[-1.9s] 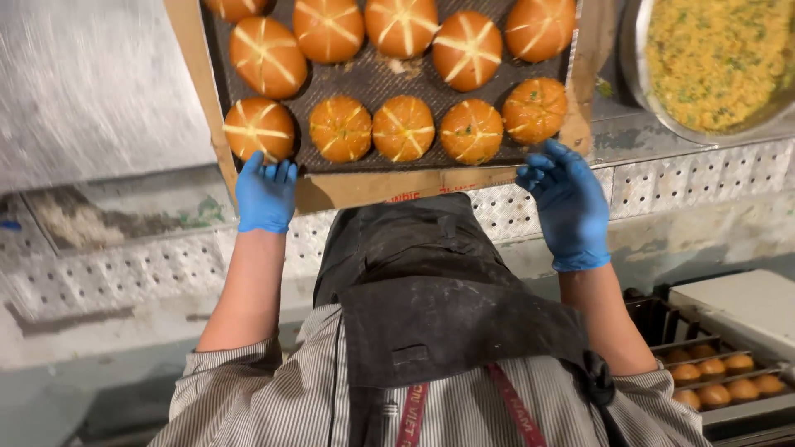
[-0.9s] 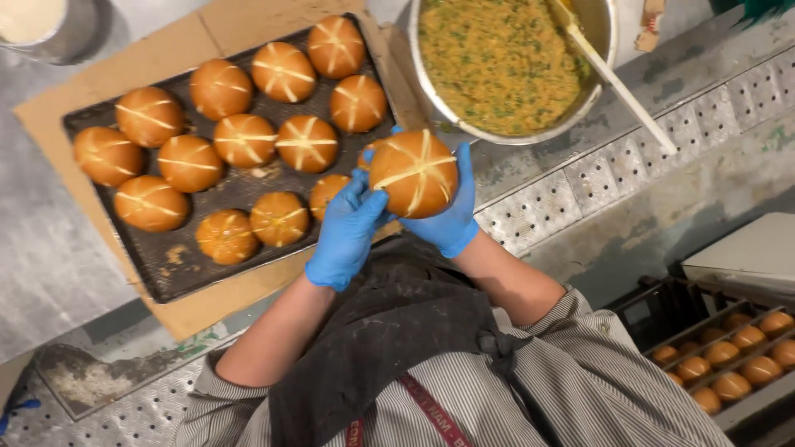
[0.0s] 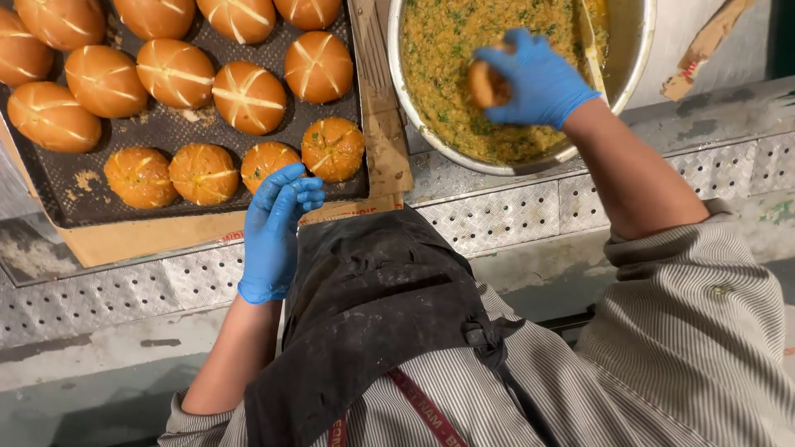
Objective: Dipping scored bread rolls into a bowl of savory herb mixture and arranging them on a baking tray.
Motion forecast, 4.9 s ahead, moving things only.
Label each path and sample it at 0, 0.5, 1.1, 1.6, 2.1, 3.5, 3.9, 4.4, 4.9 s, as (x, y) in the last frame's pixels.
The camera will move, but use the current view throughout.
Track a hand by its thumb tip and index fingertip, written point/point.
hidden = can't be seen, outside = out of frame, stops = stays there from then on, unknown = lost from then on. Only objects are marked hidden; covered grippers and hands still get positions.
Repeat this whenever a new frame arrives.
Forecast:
scored bread roll: (489, 82) (497, 61) outside (505, 40) (479, 102) (648, 77) (546, 73) (566, 11) (452, 108)
left hand: (289, 189)/(299, 169) (279, 184)/(288, 167) (271, 190)/(280, 171) (262, 202)/(271, 184) (272, 200)/(283, 179) (375, 170)/(389, 152) (400, 175)/(415, 161) (351, 175)/(362, 151) (381, 198)/(382, 118)
right hand: (488, 116)/(475, 54) (494, 93)/(488, 42) (503, 21)/outside (502, 81)/(489, 19) (486, 142)/(454, 86) (665, 126)/(685, 44) (539, 102)/(565, 30) (596, 20)/outside (448, 134)/(471, 81)

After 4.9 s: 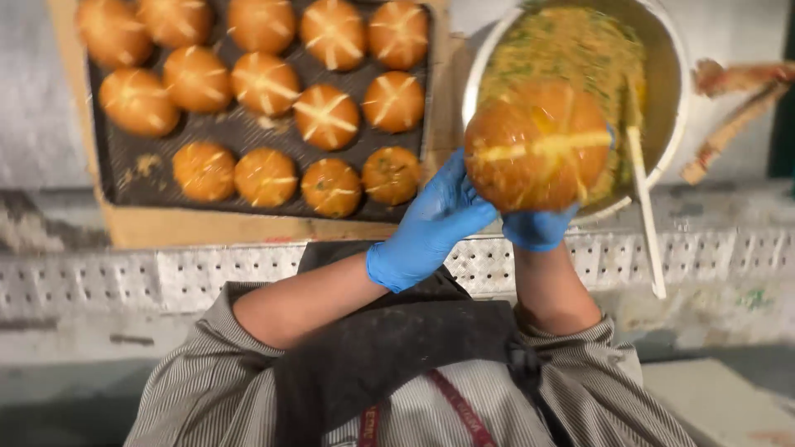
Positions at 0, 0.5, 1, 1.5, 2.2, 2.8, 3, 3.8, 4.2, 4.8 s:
scored bread roll: (538, 147) (128, 177) (139, 166) (203, 200) (578, 103) (526, 77) (523, 86) (532, 69) (550, 109) (624, 144)
left hand: (488, 211)/(493, 144) (96, 214)/(109, 171) (107, 180)/(121, 165) (133, 206)/(174, 169) (268, 182)/(280, 160) (331, 197)/(341, 176) (336, 201)/(344, 177) (329, 214)/(337, 190) (322, 215)/(331, 190) (378, 202)/(388, 182)
right hand: (539, 167)/(553, 127) (323, 236)/(336, 170) (284, 234)/(290, 195) (295, 217)/(274, 188) (579, 107)/(606, 74) (515, 105)/(536, 48) (525, 105)/(513, 60) (527, 90)/(532, 41) (545, 127)/(547, 76) (640, 178)/(643, 116)

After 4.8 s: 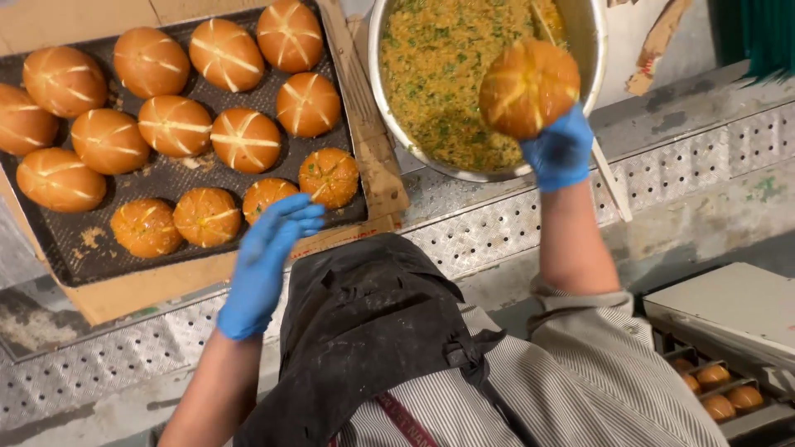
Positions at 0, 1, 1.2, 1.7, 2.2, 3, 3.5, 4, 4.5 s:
scored bread roll: (529, 88) (45, 243) (87, 231) stops
scored bread roll: (61, 180) (61, 180) (61, 180) (61, 180) (61, 174) (417, 200) (508, 94) (477, 105) (480, 100)
left hand: (289, 220)/(300, 196) (15, 271)/(29, 241) (55, 250)/(63, 230) (37, 201)/(43, 191) (41, 180)/(58, 164) (386, 201)/(397, 181) (333, 175)/(341, 162) (331, 170)/(341, 156) (321, 176)/(334, 161)
right hand: (547, 121)/(537, 55) (243, 267)/(237, 196) (228, 270)/(243, 197) (255, 284)/(254, 241) (277, 310)/(280, 277) (488, 196)/(422, 165) (496, 122)/(504, 75) (466, 123)/(472, 69) (484, 133)/(462, 73)

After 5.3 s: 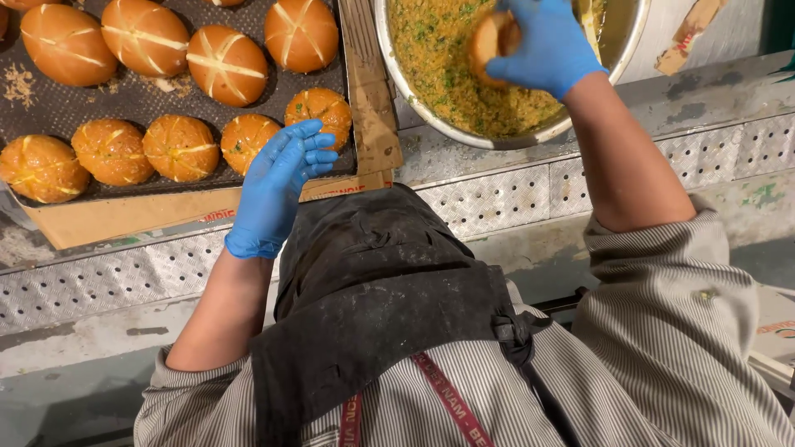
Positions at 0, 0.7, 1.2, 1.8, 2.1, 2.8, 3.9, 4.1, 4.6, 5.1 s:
scored bread roll: (494, 48) (529, 46) (499, 57) (557, 20) (604, 64) (463, 48) (503, 24) (546, 21) (492, 59) (490, 59)
left hand: (299, 141)/(317, 125) (281, 154)/(300, 137) (290, 149)/(312, 135) (290, 149)/(310, 133) (327, 145)/(349, 133) (322, 148)/(342, 131) (275, 152)/(296, 134) (300, 145)/(323, 129) (336, 138)/(356, 126) (303, 153)/(325, 138)
right hand: (492, 68)/(500, 9) (531, 55)/(547, 7) (499, 78)/(502, 30) (584, 29)/outside (641, 95)/(628, 23) (460, 75)/(451, 8) (510, 47)/outside (580, 41)/outside (503, 74)/(505, 3) (487, 82)/(477, 33)

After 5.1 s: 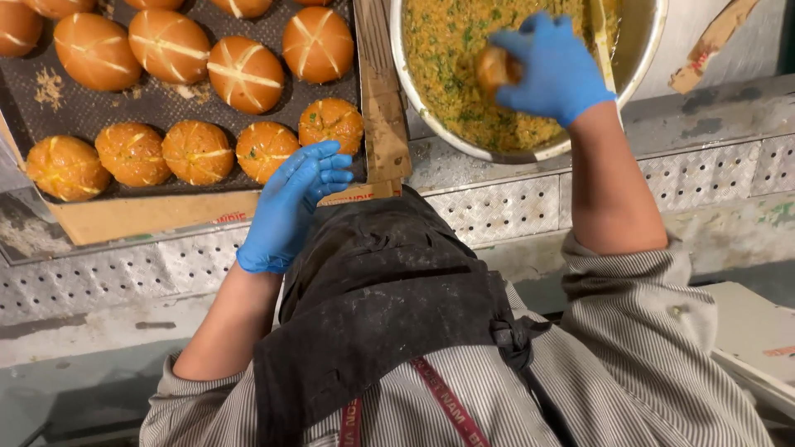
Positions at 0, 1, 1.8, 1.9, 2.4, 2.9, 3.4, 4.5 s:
scored bread roll: (499, 71) (582, 73) (465, 83) (465, 87) (545, 44) (473, 90) (183, 148) (255, 91)
long white spatula: (602, 52) (602, 52) (602, 52) (602, 52) (602, 52) (602, 52) (602, 52) (461, 62)
left hand: (313, 161)/(335, 147) (419, 157)/(442, 143) (335, 171)/(355, 159) (333, 168)/(351, 154) (330, 162)/(351, 150) (398, 185)/(412, 135) (132, 207)/(157, 139) (215, 124)/(234, 87)
right hand: (496, 94)/(488, 46) (621, 99)/(618, 33) (466, 114)/(468, 43) (470, 119)/(450, 53) (568, 74)/(545, 16) (480, 149)/(489, 52) (332, 173)/(309, 107) (521, 156)/(512, 115)

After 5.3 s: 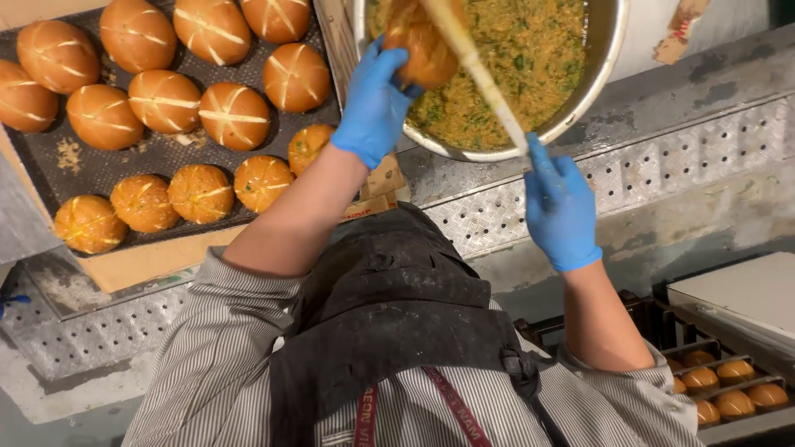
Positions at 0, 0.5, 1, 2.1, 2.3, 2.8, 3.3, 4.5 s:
scored bread roll: (424, 42) (458, 21) (264, 47) (458, 22) (407, 19) outside (57, 152) (39, 154)
long white spatula: (482, 77) (604, 90) (554, 76) (508, 84) (575, 77) (586, 51) hidden (555, 146)
left hand: (398, 54)/(400, 28) (422, 41)/(426, 1) (245, 74)/(234, 19) outside (370, 6)/outside outside (42, 166)/(46, 149) (80, 121)/(90, 103)
right hand: (532, 179)/(534, 138) (601, 177)/(618, 147) (571, 192)/(579, 163) (509, 174)/(524, 141) (570, 175)/(590, 142) (624, 117)/(623, 102) (525, 167)/(548, 146) (436, 256)/(452, 227)

